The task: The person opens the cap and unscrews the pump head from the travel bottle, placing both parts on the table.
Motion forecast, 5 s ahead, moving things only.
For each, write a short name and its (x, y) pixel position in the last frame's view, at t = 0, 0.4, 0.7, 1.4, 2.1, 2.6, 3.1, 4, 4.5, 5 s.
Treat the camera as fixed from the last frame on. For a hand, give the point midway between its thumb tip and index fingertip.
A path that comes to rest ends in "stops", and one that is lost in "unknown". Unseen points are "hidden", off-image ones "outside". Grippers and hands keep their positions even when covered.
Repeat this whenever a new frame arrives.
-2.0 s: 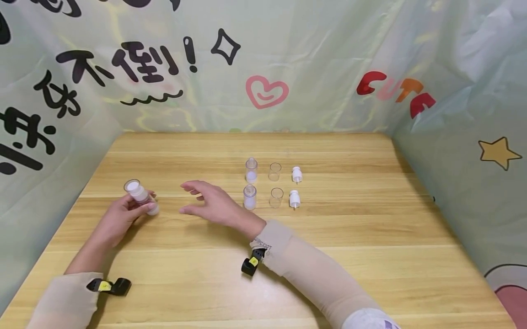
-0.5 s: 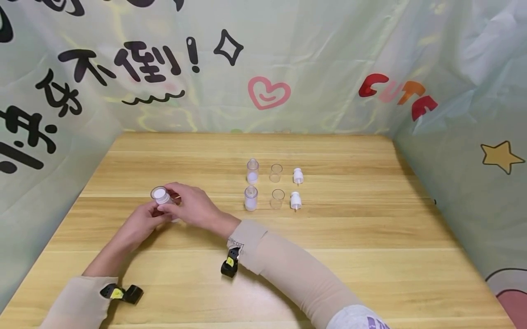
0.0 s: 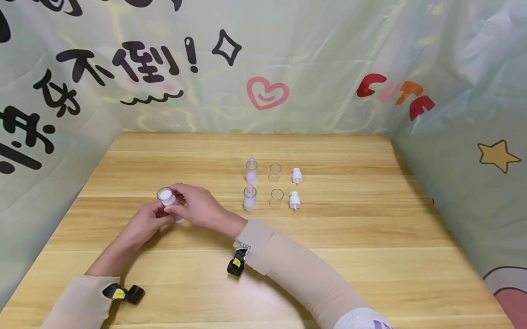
clear travel bottle body: (175, 213) (181, 216) (185, 218) (199, 222) (214, 225) (223, 225) (234, 227) (245, 227) (247, 228) (249, 228)
clear plastic cap: (167, 196) (174, 199) (178, 201) (192, 206) (209, 207) (220, 209) (232, 210) (243, 211) (246, 214) (248, 212)
white pump head: (168, 198) (174, 200) (178, 202) (193, 206) (209, 208) (220, 210) (232, 211) (243, 213) (246, 215) (248, 214)
left hand: (180, 214) (186, 216) (190, 218) (206, 222) (222, 224) (232, 228) (242, 228) (253, 229) (260, 228) (260, 228)
right hand: (168, 201) (175, 204) (179, 205) (194, 210) (211, 212) (223, 214) (233, 215) (247, 211) (245, 213) (244, 216)

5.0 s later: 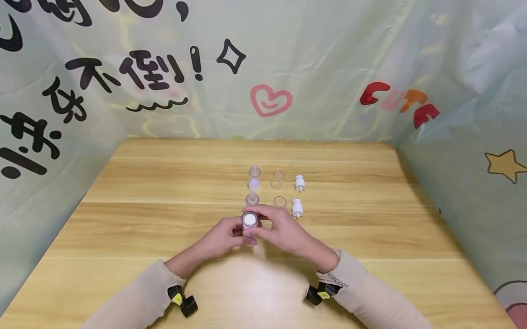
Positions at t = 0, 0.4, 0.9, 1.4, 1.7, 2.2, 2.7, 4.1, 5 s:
clear plastic cap: (250, 220) (250, 221) (249, 221) (249, 221) (253, 211) (265, 204) (277, 204) (281, 232) (281, 234)
right hand: (247, 224) (246, 225) (246, 225) (245, 227) (250, 216) (261, 208) (273, 207) (281, 233) (280, 228)

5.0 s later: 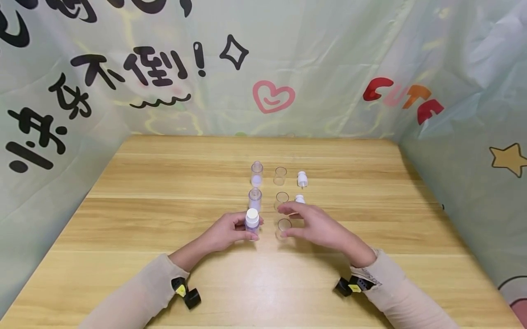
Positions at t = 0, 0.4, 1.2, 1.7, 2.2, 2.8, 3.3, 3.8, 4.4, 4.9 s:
right hand: (283, 222) (274, 216) (255, 216) (251, 219) (252, 220) (252, 220) (258, 218) (254, 215) stops

